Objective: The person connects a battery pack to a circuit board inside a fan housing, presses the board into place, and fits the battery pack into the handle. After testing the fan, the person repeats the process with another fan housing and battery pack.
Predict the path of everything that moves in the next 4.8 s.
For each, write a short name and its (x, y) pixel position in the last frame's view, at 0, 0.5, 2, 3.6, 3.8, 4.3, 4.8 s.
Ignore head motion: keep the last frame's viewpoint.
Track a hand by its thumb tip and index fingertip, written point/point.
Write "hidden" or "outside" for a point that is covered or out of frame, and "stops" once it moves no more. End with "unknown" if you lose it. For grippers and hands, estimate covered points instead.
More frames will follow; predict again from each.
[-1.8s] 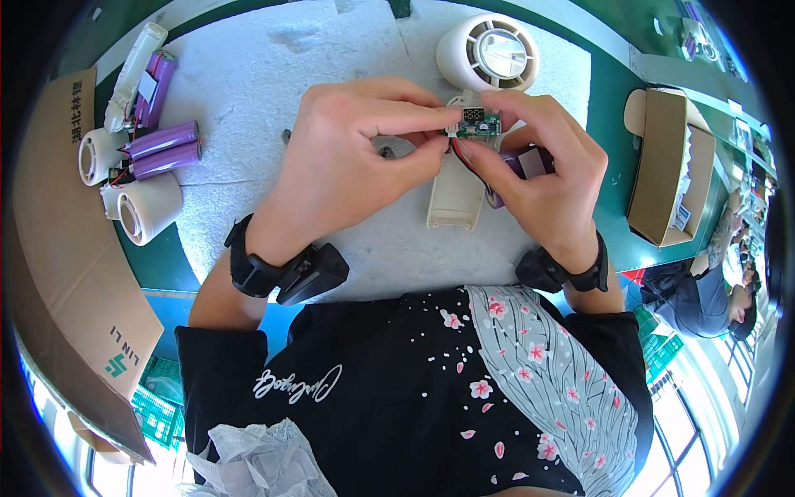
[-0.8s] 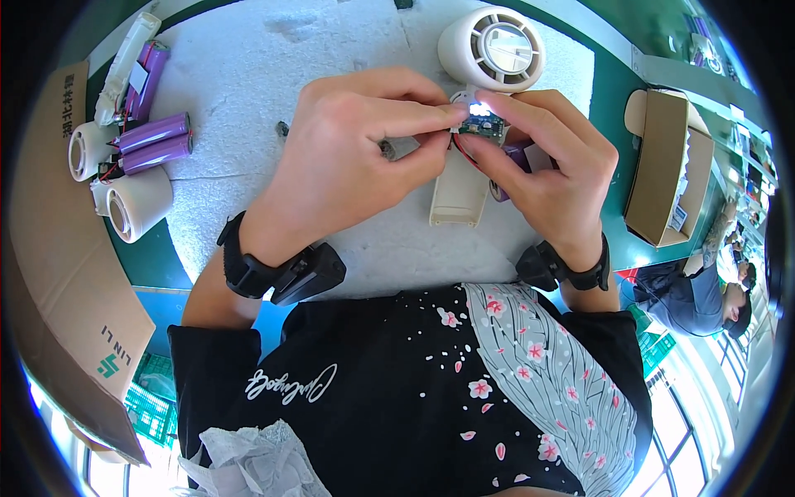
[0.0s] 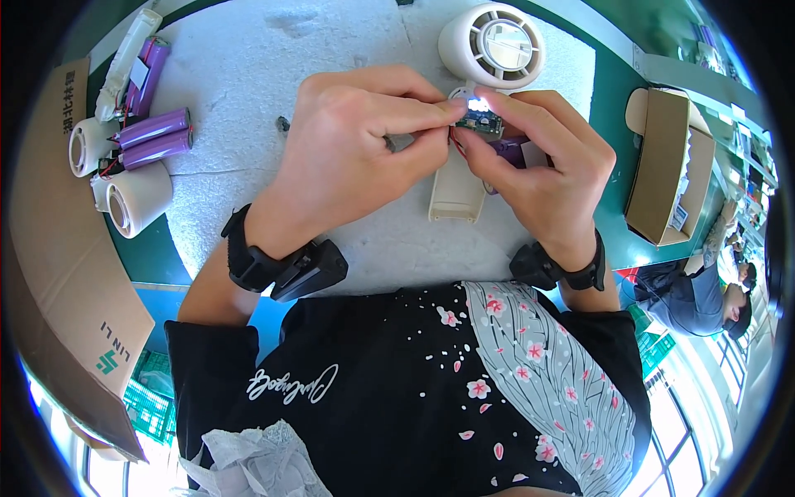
white handheld fan housing: (471, 97) (471, 97) (471, 105) (452, 73) (449, 72) stops
small green circuit board: (478, 117) (481, 116) (474, 125) (451, 91) (448, 90) (443, 91) (441, 94)
purple two-cell battery pack: (513, 157) (517, 162) (523, 169) (516, 140) (517, 139) (511, 128) (509, 129)
white tape backing paper: hidden hidden hidden (536, 147) (531, 147) (522, 125) (519, 127)
left hand: (428, 124)/(455, 107) (427, 126)/(455, 106) (442, 149)/(468, 102) (421, 109)/(466, 80) (414, 113)/(459, 77) (421, 108)/(453, 82) (412, 109)/(447, 79)
right hand: (468, 136)/(482, 93) (471, 132)/(484, 94) (478, 137)/(487, 113) (473, 153)/(497, 106) (485, 159)/(507, 116) (532, 150)/(536, 135) (536, 147)/(535, 132)

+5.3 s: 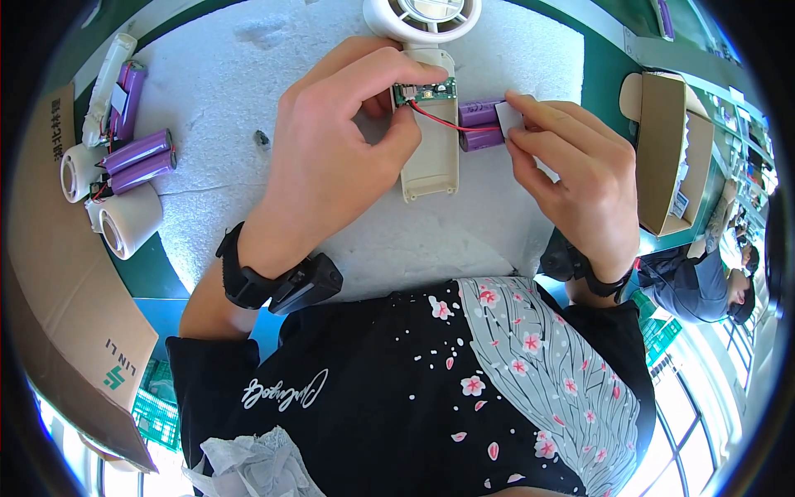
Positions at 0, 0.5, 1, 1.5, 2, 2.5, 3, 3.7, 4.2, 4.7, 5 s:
small green circuit board: (424, 92) (425, 92) (430, 94) (438, 92) (437, 94) (445, 98) (449, 101) (448, 101) (439, 98) stops
purple two-cell battery pack: (496, 123) (498, 124) (501, 125) (516, 156) (518, 180) (515, 184) (450, 176) (442, 163) (437, 161) (435, 161) (428, 160)
left hand: (404, 108)/(436, 79) (396, 110)/(435, 76) (396, 108)/(439, 79) (402, 106)/(452, 69) (407, 116)/(454, 75) (413, 117)/(458, 79) (413, 110)/(452, 81) (407, 113)/(449, 82) (411, 151)/(455, 80) stops
right hand: (521, 143)/(524, 133) (528, 141)/(536, 135) (727, 137)/(721, 110) (510, 175)/(502, 133) (536, 220)/(481, 97) (533, 245)/(485, 118) (458, 212)/(446, 132) (449, 202)/(463, 177) (446, 200)/(467, 176) (446, 196)/(465, 164) (444, 193)/(454, 155)

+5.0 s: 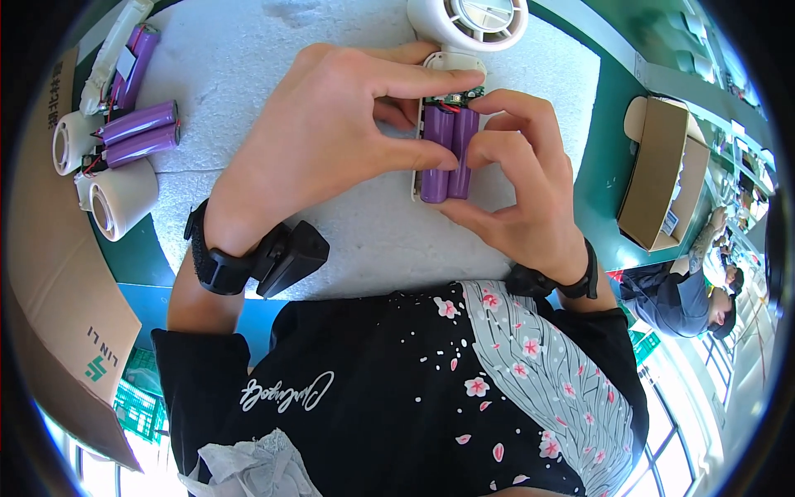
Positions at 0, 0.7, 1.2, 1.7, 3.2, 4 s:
white handheld fan housing: (456, 72) (454, 72) (478, 64) (494, 86) hidden hidden
purple two-cell battery pack: (447, 153) (445, 148) (458, 160) (479, 165) hidden hidden
purple two-cell battery pack: (140, 133) (140, 133) (140, 133) (140, 133) (140, 133) (162, 115)
left hand: (421, 148)/(474, 75) (420, 141)/(464, 73) (442, 146)/(474, 76) (442, 147)/(475, 79) (436, 42)/(443, 31) (145, 129)/(172, 79)
right hand: (449, 193)/(466, 153) (423, 195)/(447, 97) (432, 173)/(451, 107) (465, 148)/(472, 120) unknown

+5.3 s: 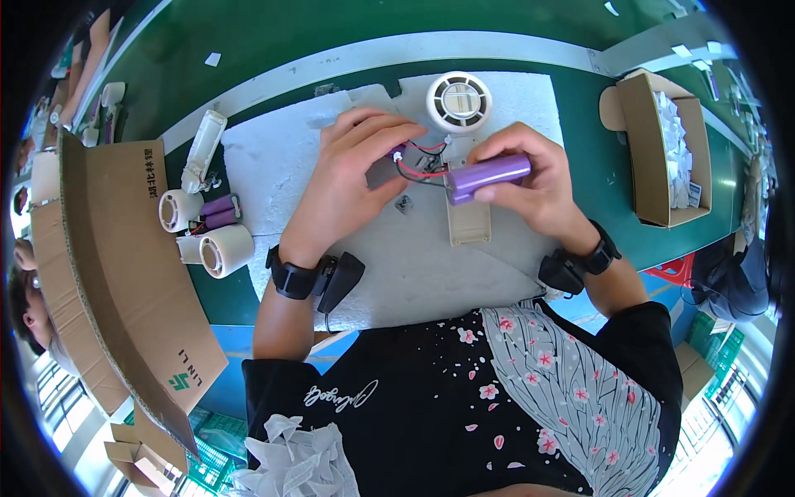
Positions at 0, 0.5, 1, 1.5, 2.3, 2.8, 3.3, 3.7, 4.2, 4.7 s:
small green circuit board: (434, 163) (434, 163) (435, 193) (427, 195) (418, 193) (426, 197) (415, 191) stops
purple two-cell battery pack: (488, 178) (538, 141) (484, 196) (482, 201) (502, 199) (503, 196) (501, 199) (500, 202) stops
purple two-cell battery pack: (393, 152) (317, 133) (300, 154) stops
left hand: (405, 178)/(420, 144) (356, 154)/(362, 122) (422, 200)/(439, 182) (419, 207)/(439, 185) (435, 209)/(440, 189) (433, 217)/(440, 198) (446, 205)/(449, 186) (445, 202)/(441, 190) (445, 200)/(439, 183) (440, 198)/(436, 182)
right hand: (479, 190)/(483, 151) (502, 157)/(515, 128) (467, 190)/(463, 174) (469, 199)/(463, 179) (465, 207)/(481, 195) (488, 182)/(485, 175) (460, 219)/(464, 194) (470, 198)/(467, 188) (469, 188)/(467, 180) (466, 194)/(456, 182)

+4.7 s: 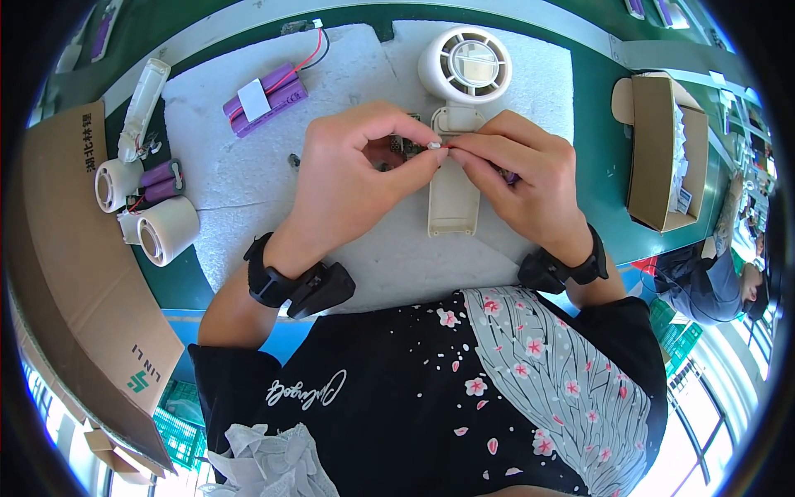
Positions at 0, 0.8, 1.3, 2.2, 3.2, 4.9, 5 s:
small green circuit board: (409, 145) (432, 130) (435, 132) (450, 132) (461, 137) stops
purple two-cell battery pack: (508, 174) (514, 176) (511, 169) hidden (508, 166) (519, 162) (519, 162)
left hand: (435, 158)/(431, 139) (424, 166)/(437, 117) (422, 164)/(439, 124) (421, 163)/(457, 112) (420, 155)/(443, 115) (423, 158)/(448, 129) (423, 157)/(448, 128)
right hand: (462, 156)/(455, 141) (466, 164)/(452, 150) (464, 159)/(454, 147) (466, 161)/(464, 155) (457, 152)/(465, 116) (461, 156)/(473, 118) (459, 157)/(471, 115)

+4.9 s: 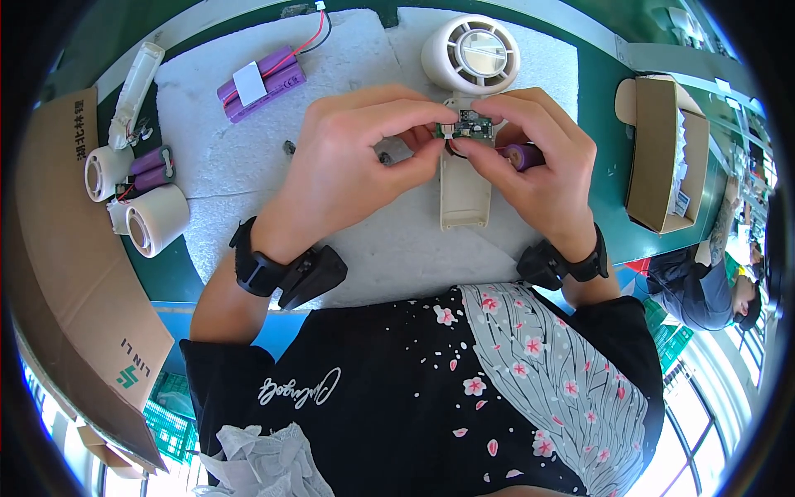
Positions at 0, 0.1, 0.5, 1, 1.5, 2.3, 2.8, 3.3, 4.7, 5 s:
small green circuit board: (466, 125) (467, 125) (472, 130) (473, 125) (475, 125) (469, 140) (466, 144) (465, 138) (463, 143) (474, 146)
left hand: (423, 147)/(449, 119) (422, 147)/(450, 118) (433, 147)/(450, 126) (428, 142)/(450, 120) (452, 160)/(467, 108) (448, 164)/(460, 120) (437, 164)/(451, 126) (441, 158)/(448, 124) (437, 157)/(472, 136) (445, 152)/(474, 131)
right hand: (462, 146)/(477, 108) (459, 147)/(475, 105) (465, 147)/(464, 107) (467, 143)/(468, 104) (478, 138)/(487, 106) (480, 148)/(482, 124) (472, 158)/(473, 133) (472, 148)/(473, 125) (475, 166)/(492, 130) (471, 162)/(491, 129)

